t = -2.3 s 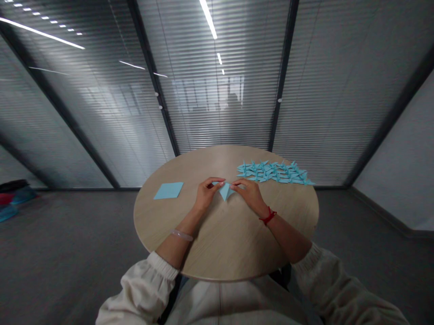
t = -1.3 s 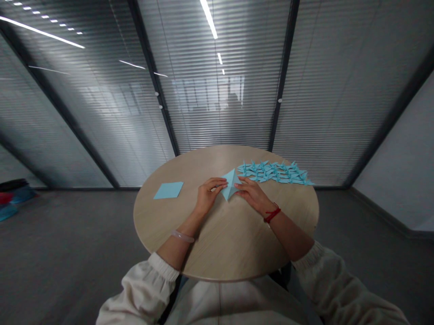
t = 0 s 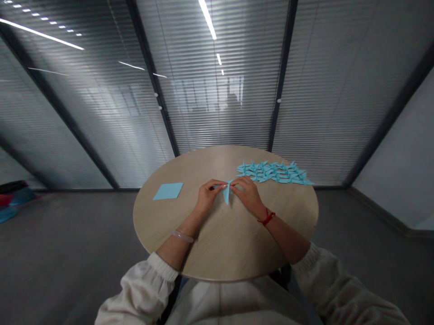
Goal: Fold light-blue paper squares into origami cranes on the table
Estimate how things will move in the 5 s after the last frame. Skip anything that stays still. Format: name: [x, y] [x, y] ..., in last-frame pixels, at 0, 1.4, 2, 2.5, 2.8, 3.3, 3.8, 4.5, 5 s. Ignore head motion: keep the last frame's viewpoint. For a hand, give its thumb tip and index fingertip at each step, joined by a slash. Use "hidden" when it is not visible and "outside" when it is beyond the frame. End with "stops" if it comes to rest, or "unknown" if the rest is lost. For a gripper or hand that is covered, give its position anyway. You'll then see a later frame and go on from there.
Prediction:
light-blue folded origami paper: [227, 191] [228, 191] [227, 186] [224, 185] [222, 184] [221, 183] [221, 183] [224, 189] [225, 190]
left hand: [226, 186]/[226, 185] [228, 190]/[228, 182] [227, 190]/[225, 175] [227, 189]/[224, 178] [224, 187]/[221, 178] [224, 185]/[219, 180] [225, 185]/[220, 180] [231, 191]/[225, 185] [231, 192]/[225, 185]

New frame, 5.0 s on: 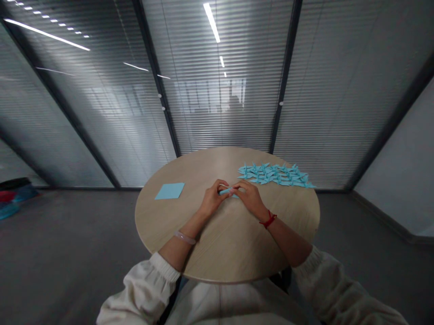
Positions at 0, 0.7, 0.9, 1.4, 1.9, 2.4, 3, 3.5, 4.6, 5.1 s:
left hand: [233, 193]/[227, 187] [232, 193]/[227, 187] [231, 193]/[227, 187] [232, 192]/[227, 186] [232, 192]/[228, 187] [234, 195]/[232, 196] [234, 197]/[233, 201] [232, 193]/[231, 198] [231, 191]/[231, 192] [231, 192]/[230, 194]

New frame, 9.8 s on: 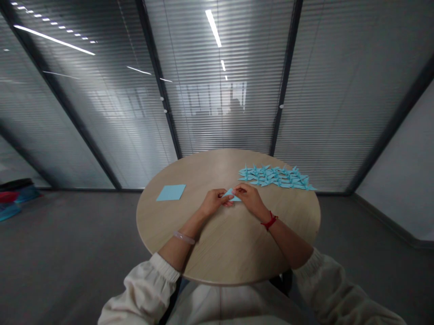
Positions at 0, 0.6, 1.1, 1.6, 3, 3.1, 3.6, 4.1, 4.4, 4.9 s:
left hand: [235, 197]/[231, 200] [235, 201]/[233, 204] [235, 199]/[235, 202] [234, 195]/[233, 200] [231, 191]/[230, 197] [231, 191]/[230, 197] [232, 194]/[231, 196] [229, 190]/[227, 195] [229, 190]/[226, 194] [225, 186]/[223, 193]

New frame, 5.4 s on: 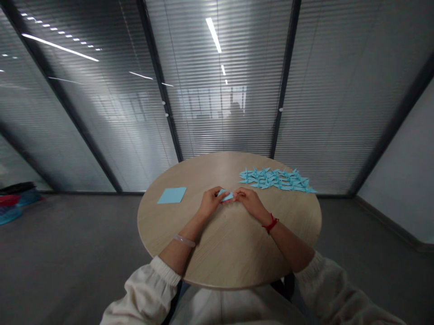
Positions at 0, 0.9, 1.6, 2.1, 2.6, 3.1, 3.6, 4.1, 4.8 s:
left hand: [230, 193]/[228, 197] [231, 193]/[228, 196] [227, 190]/[230, 189] [231, 194]/[231, 185] [232, 195]/[232, 187] [232, 195]/[231, 188] stops
right hand: [233, 195]/[233, 198] [239, 189]/[238, 191] [239, 189]/[238, 184] [237, 191]/[231, 186] [235, 195]/[230, 188] [236, 195]/[230, 190] [232, 194]/[232, 193] stops

